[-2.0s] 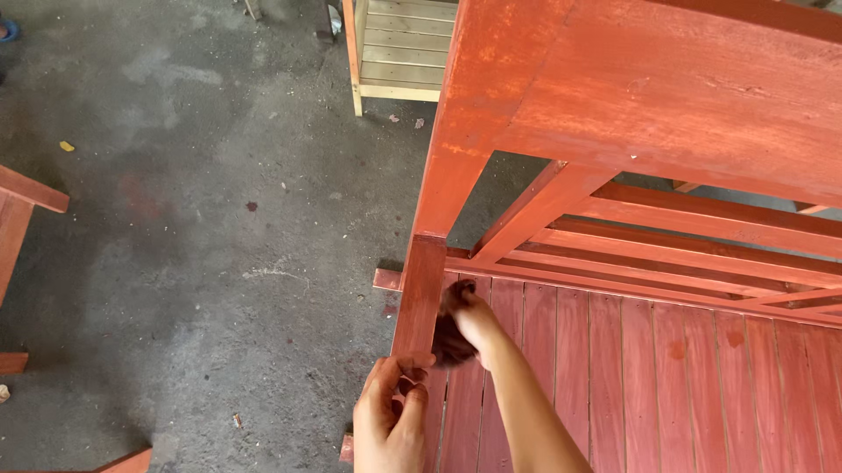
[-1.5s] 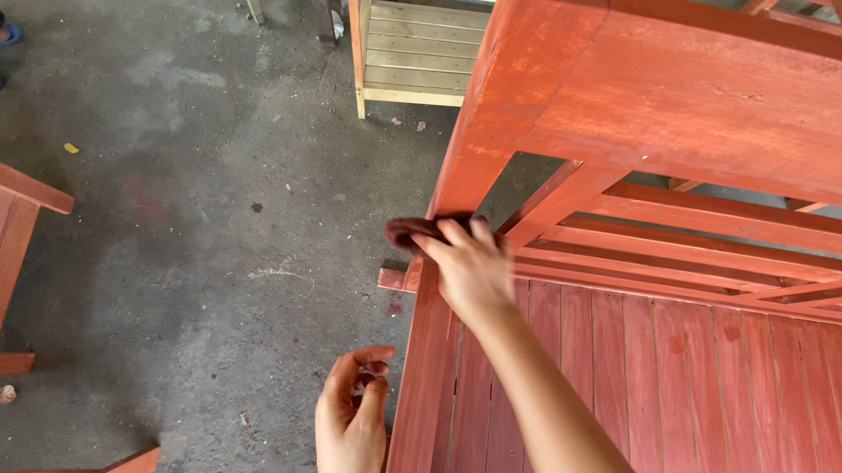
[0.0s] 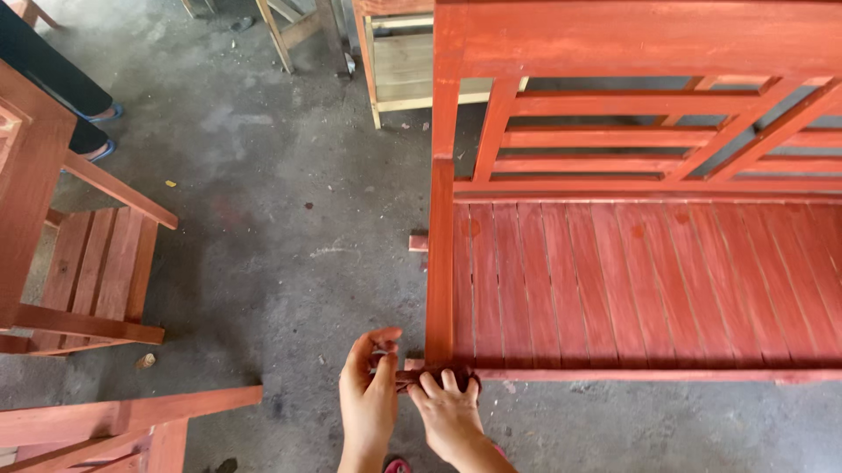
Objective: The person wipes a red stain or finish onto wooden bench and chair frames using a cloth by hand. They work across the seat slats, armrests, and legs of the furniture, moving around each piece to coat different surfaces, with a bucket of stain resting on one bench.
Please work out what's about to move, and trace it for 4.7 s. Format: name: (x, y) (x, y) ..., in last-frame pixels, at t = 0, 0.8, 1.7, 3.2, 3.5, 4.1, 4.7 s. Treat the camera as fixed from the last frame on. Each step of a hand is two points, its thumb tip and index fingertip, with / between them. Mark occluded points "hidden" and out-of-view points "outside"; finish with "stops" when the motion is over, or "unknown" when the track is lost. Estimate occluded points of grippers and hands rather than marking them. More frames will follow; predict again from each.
dark red stained cloth: (434, 381) (481, 376) (456, 232) (453, 406) (393, 438) (369, 399) (420, 353)
left hand: (390, 355)/(396, 336) (419, 345)/(416, 322) (391, 330)/(382, 313) (384, 381)/(385, 364) (373, 395)/(382, 374) (324, 380)/(369, 366) (428, 355)/(412, 332)
right hand: (433, 417)/(415, 389) (479, 389)/(506, 356) (452, 214)/(457, 205) (444, 405)/(467, 384) (418, 422)/(397, 402) (400, 357)/(402, 354) (491, 322)/(490, 315)

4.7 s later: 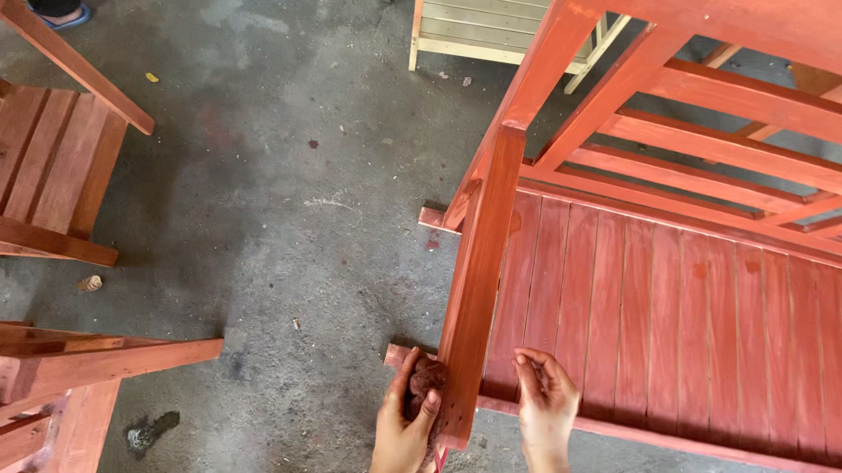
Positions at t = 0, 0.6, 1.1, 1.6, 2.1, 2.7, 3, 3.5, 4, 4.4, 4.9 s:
dark red stained cloth: (425, 382) (456, 238) (485, 156) (483, 172) (446, 292) (424, 399) (465, 389) (535, 388) (651, 304) (753, 277) (639, 243)
left hand: (437, 390)/(418, 352) (461, 224)/(446, 206) (485, 114)/(468, 108) (488, 137)/(472, 125) (447, 280)/(435, 259) (442, 370)/(421, 338) (465, 331)/(450, 294) (499, 296)/(519, 293) (622, 259)/(596, 228) (735, 237)/(731, 219) (603, 232)/(595, 212)
right hand: (520, 361)/(520, 352) (515, 298)/(514, 289) (523, 300)/(522, 289) (538, 329)/(539, 315) (522, 338)/(524, 324) (511, 386)/(515, 369) (527, 360)/(532, 337) (672, 409)/(517, 342) (741, 286)/(667, 269) outside/(753, 225) (671, 246)/(662, 197)

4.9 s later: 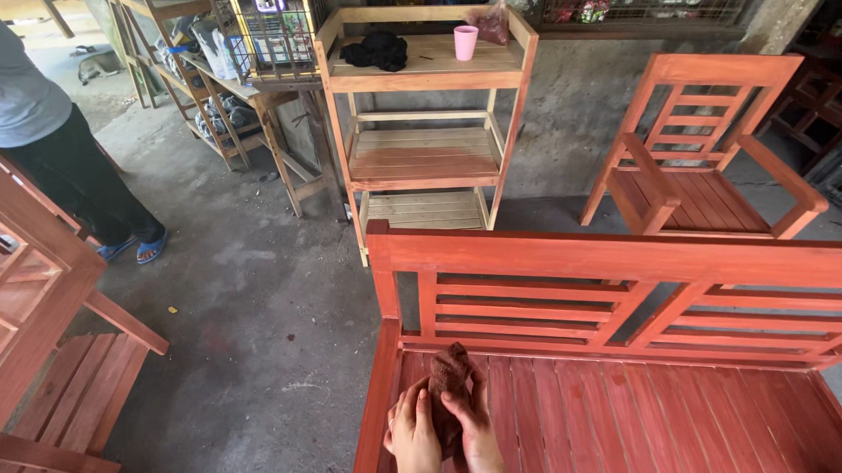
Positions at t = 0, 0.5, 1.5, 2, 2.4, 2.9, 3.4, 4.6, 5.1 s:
dark red stained cloth: (446, 392) (398, 280) (393, 333) (444, 314) (438, 324) (435, 356) (425, 371) outside (410, 363)
left hand: (421, 389)/(425, 375) (350, 387)/(354, 377) (348, 411)/(352, 404) (378, 415)/(382, 407) (408, 435)/(410, 424) (412, 457)/(415, 442) outside/(431, 466) outside outside
right hand: (448, 392)/(459, 359) (394, 299)/(394, 265) (400, 348)/(381, 327) (445, 334)/(442, 314) (440, 340)/(430, 321) (436, 371)/(426, 348) (421, 382)/(411, 357) outside (424, 379)/(406, 361)

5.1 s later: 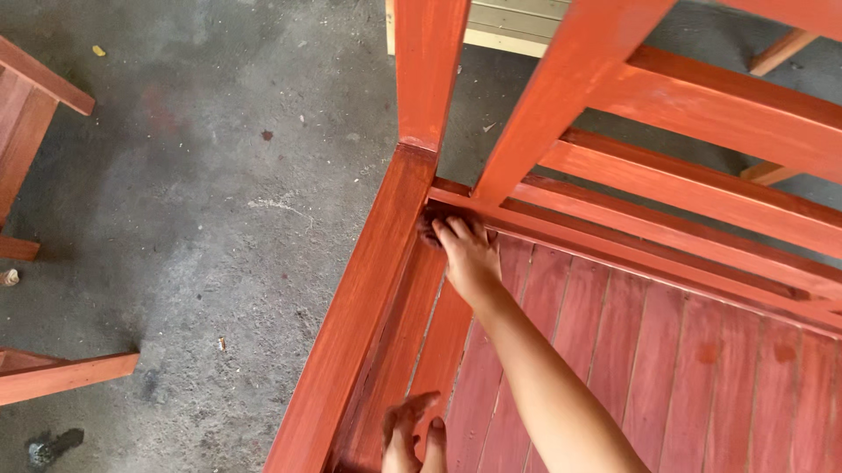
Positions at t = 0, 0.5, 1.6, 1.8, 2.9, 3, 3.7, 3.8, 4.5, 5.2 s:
dark red stained cloth: (439, 223) (431, 268) (416, 209) (404, 232) (470, 343) (475, 285) (480, 249) (479, 266) outside (510, 351)
left hand: (435, 423)/(432, 398) (416, 429)/(410, 404) (417, 449)/(414, 421) (401, 456)/(383, 425) (458, 445)/(453, 409) (463, 436)/(459, 399) (438, 409)/(434, 382) (437, 415)/(434, 385) (414, 471)/(416, 440) (518, 356)/(518, 334)
right hand: (454, 252)/(433, 219) (450, 293)/(422, 258) (400, 224)/(409, 195) (392, 260)/(394, 229) (487, 361)/(469, 333) (500, 310)/(481, 278) (489, 279)/(480, 238) (485, 295)/(475, 256) outside/(421, 465) (535, 368)/(511, 346)

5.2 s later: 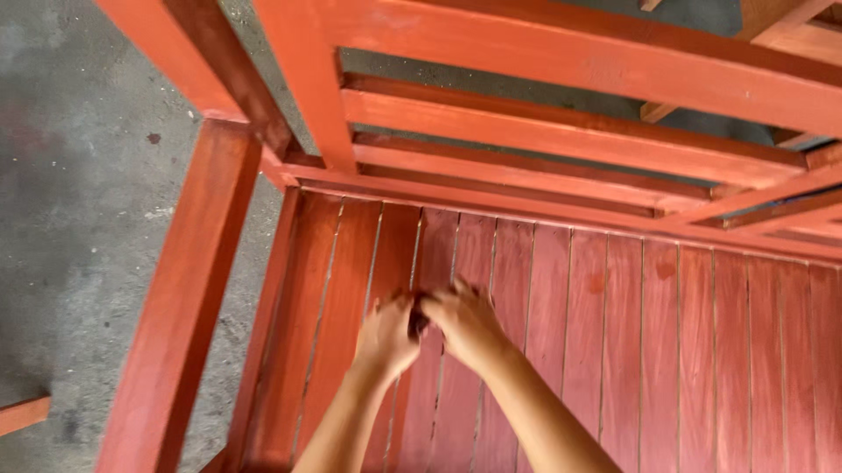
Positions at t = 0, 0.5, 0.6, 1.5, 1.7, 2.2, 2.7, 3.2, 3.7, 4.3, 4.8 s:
dark red stained cloth: (420, 314) (432, 235) (432, 236) (414, 462) (412, 462) (481, 273) (473, 245) (469, 311) (454, 458) (514, 346) (521, 249)
left hand: (424, 317)/(422, 296) (413, 236)/(423, 214) (413, 238)/(426, 219) outside/(403, 453) outside/(393, 470) (451, 288)/(462, 274) (451, 250)/(463, 227) (447, 319)/(455, 309) (430, 467)/(437, 458) (491, 352)/(489, 343) (500, 254)/(509, 230)
right hand: (449, 325)/(423, 309) (454, 261)/(441, 220) (452, 268)/(439, 223) outside/(424, 444) outside/(421, 464) (493, 289)/(485, 263) (494, 264)/(482, 228) (491, 335)/(479, 303) outside/(466, 457) (525, 359)/(525, 340) (537, 277)/(534, 237)

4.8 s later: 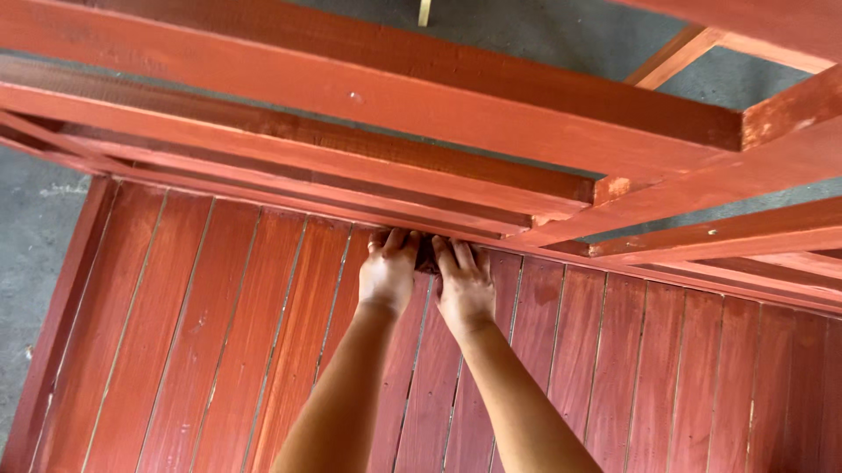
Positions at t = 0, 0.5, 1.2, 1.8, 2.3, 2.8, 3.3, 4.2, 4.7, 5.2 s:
dark red stained cloth: (426, 255) (416, 296) outside (433, 409) (471, 262) (462, 325) outside (519, 332) (520, 277) (509, 363)
left hand: (404, 259)/(415, 233) (387, 303)/(406, 281) outside (412, 414)/(404, 394) (457, 260)/(467, 239) (439, 326)/(449, 313) outside (483, 336)/(501, 321) (500, 275)/(507, 260) (479, 364)/(488, 351)
right hand: (443, 287)/(438, 243) (441, 325)/(427, 284) outside (446, 434)/(441, 408) (491, 286)/(484, 248) (481, 362)/(472, 313) outside (538, 357)/(532, 323) (536, 308)/(532, 264) (526, 394)/(521, 352)

